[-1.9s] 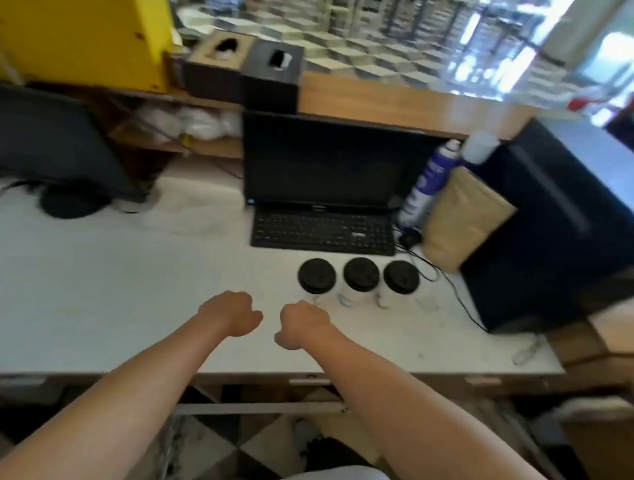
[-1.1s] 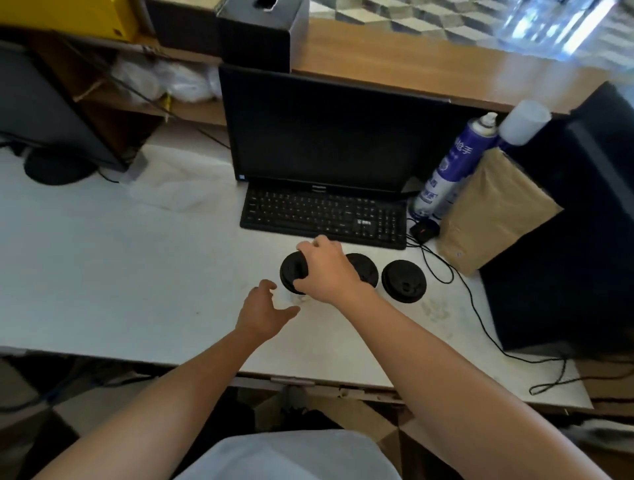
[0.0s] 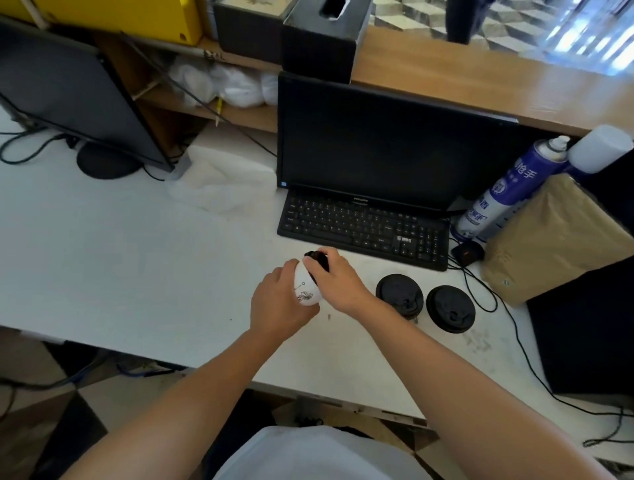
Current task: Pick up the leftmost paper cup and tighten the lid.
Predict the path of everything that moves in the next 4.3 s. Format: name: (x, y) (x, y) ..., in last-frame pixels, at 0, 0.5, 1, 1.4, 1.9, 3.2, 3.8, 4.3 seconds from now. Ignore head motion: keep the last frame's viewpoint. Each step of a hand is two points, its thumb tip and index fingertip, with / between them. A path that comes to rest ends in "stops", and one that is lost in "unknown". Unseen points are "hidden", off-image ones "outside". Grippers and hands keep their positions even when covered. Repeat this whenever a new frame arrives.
white paper cup with black lid: (310, 280) (320, 280) (326, 278) (329, 278) (332, 279) (332, 264) (318, 263) (310, 261)
left hand: (321, 303)/(300, 267) (338, 306)/(319, 265) (342, 298)/(327, 260) (348, 296)/(336, 253) (347, 297)/(343, 256) (358, 277)/(336, 245) (351, 276)/(325, 235) (337, 273)/(312, 251)
right hand: (305, 257)/(311, 256) (317, 260)/(326, 267) (327, 246)/(336, 262) (331, 234)/(338, 254) (331, 227)/(344, 250) (332, 215)/(332, 234) (313, 233)/(318, 219) (300, 255)/(313, 233)

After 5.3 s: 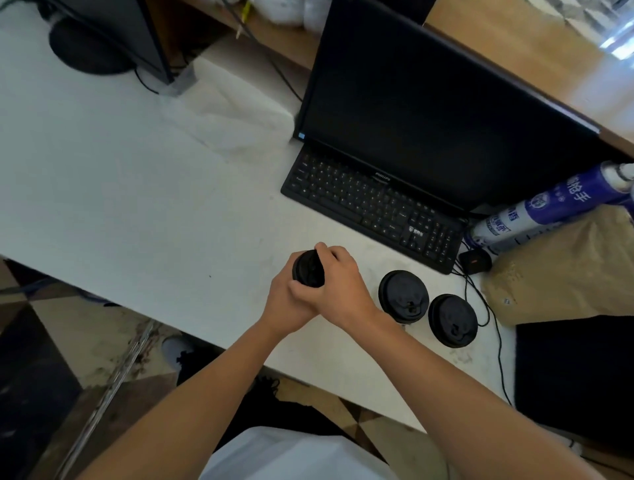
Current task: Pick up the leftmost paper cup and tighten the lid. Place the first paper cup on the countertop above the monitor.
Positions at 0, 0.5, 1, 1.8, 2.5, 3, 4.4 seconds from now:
white paper cup with black lid: (308, 273) (309, 275) (309, 278) (312, 274) (305, 277) (296, 270) (337, 182)
left hand: (335, 294)/(318, 257) (334, 294)/(321, 259) (336, 292)/(317, 252) (290, 253)/(306, 257) (278, 249)/(305, 264) (254, 235)/(283, 256) (262, 287)/(231, 257)
right hand: (292, 280)/(314, 246) (294, 290)/(310, 252) (291, 295)/(308, 241) (341, 264)/(320, 259) (298, 294)/(311, 259) (295, 304)/(298, 246) (334, 207)/(308, 170)

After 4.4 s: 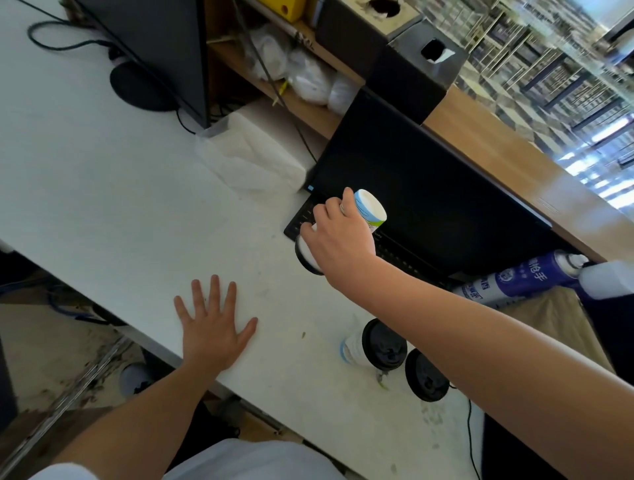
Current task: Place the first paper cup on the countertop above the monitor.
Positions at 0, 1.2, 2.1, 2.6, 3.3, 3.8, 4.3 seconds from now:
white paper cup with black lid: (340, 231) (357, 234) (429, 174) (498, 96) (461, 122) stops
left hand: (254, 316)/(228, 284) (367, 267)/(372, 224) (461, 205)/(488, 149) (544, 115)/(546, 55) (500, 136)/(496, 87) (502, 134)/(481, 82) (501, 160)/(498, 121)
right hand: (334, 251)/(317, 217) (368, 246)/(383, 218) (479, 185)/(488, 156) (552, 93)/(571, 68) (495, 125)/(511, 95) (506, 121)/(537, 100) (536, 161)/(533, 144)

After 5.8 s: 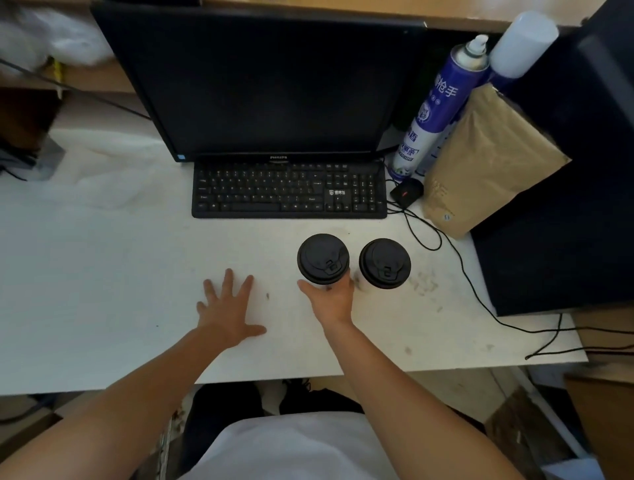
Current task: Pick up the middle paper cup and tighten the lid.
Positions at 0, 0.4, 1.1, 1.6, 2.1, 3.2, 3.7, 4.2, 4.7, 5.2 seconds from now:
white paper cup with black lid: (324, 264) (273, 276) (260, 291) (271, 280) (270, 280) (253, 292) (264, 268) (255, 260) (227, 227) (242, 156)
left hand: (265, 326)/(246, 274) (289, 269)/(288, 213) (269, 245)/(275, 230) (281, 231)/(277, 226) (281, 205)/(276, 207) (270, 241)/(258, 205) (203, 257)/(199, 248) (224, 306)/(193, 284) stops
right hand: (295, 283)/(329, 261) (264, 304)/(267, 267) (227, 298)/(244, 254) (238, 290)/(267, 244) (235, 279)/(259, 239) (236, 286)/(229, 251) (255, 283)/(262, 238) (258, 288)/(259, 239) (251, 257)/(241, 200) (272, 187)/(228, 146)

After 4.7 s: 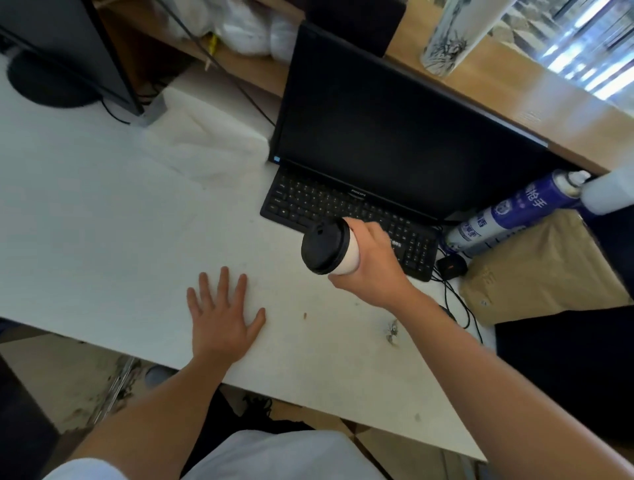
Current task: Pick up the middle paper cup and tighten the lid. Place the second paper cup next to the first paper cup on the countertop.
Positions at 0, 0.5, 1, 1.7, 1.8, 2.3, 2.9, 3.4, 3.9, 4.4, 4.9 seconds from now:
white paper cup with black lid: (336, 248) (389, 197) (363, 233) (361, 237) (359, 237) (339, 269) (364, 231) (381, 212) (432, 170) (508, 110) (535, 102)
left hand: (263, 309)/(239, 279) (262, 311)/(240, 280) (262, 311)/(240, 280) (262, 310)/(239, 280) (261, 308)/(238, 277) (262, 307)/(240, 274) (364, 283)/(360, 228) (379, 251)/(381, 199) (425, 207)/(434, 155) (503, 165)/(498, 96) (537, 146)/(543, 89)
right hand: (330, 280)/(338, 225) (380, 227)/(356, 177) (360, 253)/(341, 220) (342, 265)/(357, 210) (335, 263)/(358, 211) (312, 293)/(340, 247) (337, 262)/(364, 207) (365, 237)/(386, 183) (438, 188)/(437, 153) (480, 133)/(513, 89) (530, 128)/(547, 81)

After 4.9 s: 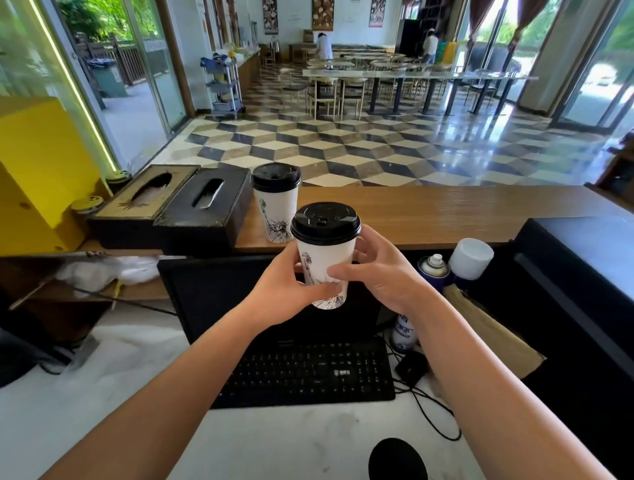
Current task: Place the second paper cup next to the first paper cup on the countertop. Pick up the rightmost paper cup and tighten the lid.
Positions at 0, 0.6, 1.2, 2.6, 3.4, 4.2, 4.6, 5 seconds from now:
white paper cup with black lid: (326, 254) (340, 201) (341, 202) (334, 237) stops
white paper cup with black lid: (397, 464) (397, 464) (397, 464) (397, 464) (397, 464) (383, 473) outside outside
left hand: (340, 287)/(326, 245) (351, 228)/(333, 194) (350, 224)/(336, 199) (325, 369)/(322, 336) outside outside outside outside/(309, 449)
right hand: (328, 276)/(330, 235) (345, 218)/(349, 185) (342, 215)/(350, 186) (339, 375)/(333, 361) outside outside/(380, 464) outside outside

